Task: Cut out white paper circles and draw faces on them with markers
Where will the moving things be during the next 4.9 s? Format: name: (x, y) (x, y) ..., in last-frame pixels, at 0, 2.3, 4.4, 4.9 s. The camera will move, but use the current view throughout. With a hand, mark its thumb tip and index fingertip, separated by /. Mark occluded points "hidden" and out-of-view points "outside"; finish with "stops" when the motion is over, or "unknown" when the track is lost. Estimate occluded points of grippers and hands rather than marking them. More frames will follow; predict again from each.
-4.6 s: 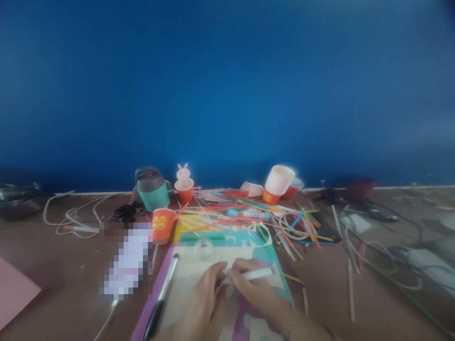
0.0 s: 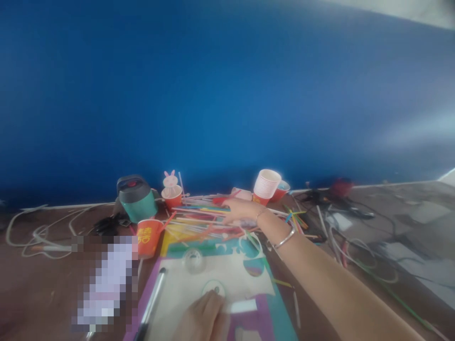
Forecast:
white marker with purple end: (241, 307) (237, 287) (242, 269) (248, 279)
left hand: (214, 313)/(222, 319) (219, 308)/(224, 298) (217, 335)/(221, 317) (211, 308)/(210, 279)
right hand: (225, 224)/(221, 209) (225, 273)/(215, 286) (224, 264)/(233, 276) (225, 273)/(235, 281)

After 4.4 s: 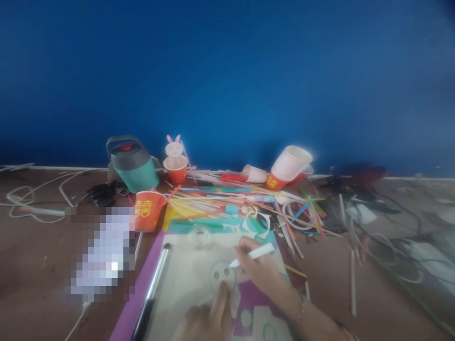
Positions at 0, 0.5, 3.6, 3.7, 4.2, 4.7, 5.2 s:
white marker with purple end: (254, 255) (264, 269) (220, 286) (234, 315) (236, 328) (242, 317) (252, 330)
white marker with green end: hidden hidden (230, 223) (227, 295) (255, 285) (259, 290) (261, 248)
left hand: (219, 311)/(225, 294) (217, 291)/(217, 262) (217, 286)/(215, 292) (223, 296)/(230, 280) (226, 313)/(236, 291) (229, 315)/(240, 297) (215, 318)/(237, 296)
right hand: (234, 248)/(243, 261) (236, 259)/(247, 268) (236, 223)/(231, 233) (250, 289)/(249, 308) (257, 310)/(242, 299) (227, 290)/(241, 297) (237, 244)/(245, 253)

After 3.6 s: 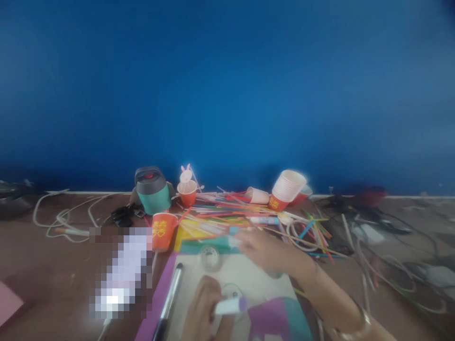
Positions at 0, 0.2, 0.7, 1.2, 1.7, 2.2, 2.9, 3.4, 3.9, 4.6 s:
white marker with purple end: (230, 306) (245, 340) outside outside outside stops
white marker with green end: (236, 242) (236, 315) (263, 307) (266, 308) (267, 268) (258, 280) (256, 282) (263, 281) stops
left hand: (227, 305)/(225, 313) (233, 319)/(238, 302) (237, 340)/(245, 316) (239, 340)/(249, 322) outside/(247, 323) outside/(244, 324) outside/(243, 324) stops
right hand: (242, 243)/(238, 253) (258, 308)/(258, 329) (265, 328)/(250, 317) (236, 308)/(250, 316) (244, 264)/(251, 273) (239, 276)/(250, 286) (239, 278)/(247, 285) (242, 274)/(254, 286) (240, 279)/(249, 286) (242, 279)/(252, 285)

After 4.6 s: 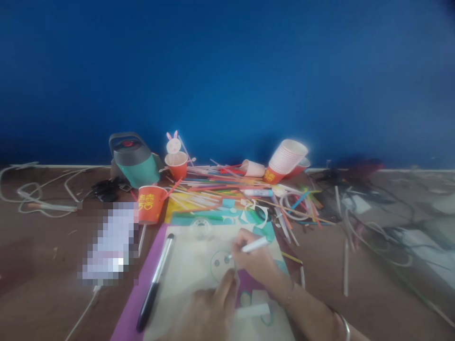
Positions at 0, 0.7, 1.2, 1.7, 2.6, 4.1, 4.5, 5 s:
white marker with green end: (252, 246) (252, 246) (252, 245) (250, 247) (252, 245) (242, 243) stops
right hand: (234, 246)/(243, 251) (235, 246)/(244, 251) (236, 242)/(245, 249) (230, 247)/(240, 252) (234, 240)/(244, 249) (224, 244)/(232, 246) (225, 246)/(235, 250) (225, 246)/(234, 250)

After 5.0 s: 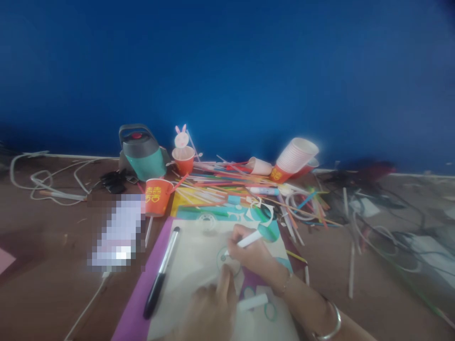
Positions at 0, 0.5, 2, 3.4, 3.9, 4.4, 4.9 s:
white marker with green end: (246, 242) (247, 241) (245, 242) (254, 236) (248, 241) (246, 242) (259, 229)
right hand: (230, 242)/(239, 247) (230, 241)/(240, 246) (228, 244)/(237, 248) (234, 234)/(244, 241) (229, 242)/(239, 246) (229, 244)/(238, 249) (242, 227)/(251, 235)

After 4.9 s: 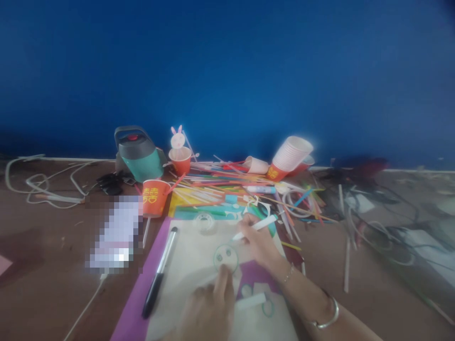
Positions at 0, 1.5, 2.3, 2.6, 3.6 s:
white marker with green end: (256, 227) (257, 243) (254, 249) stops
right hand: (238, 226)/(248, 233) (236, 238)/(246, 244) (237, 246)/(247, 253) stops

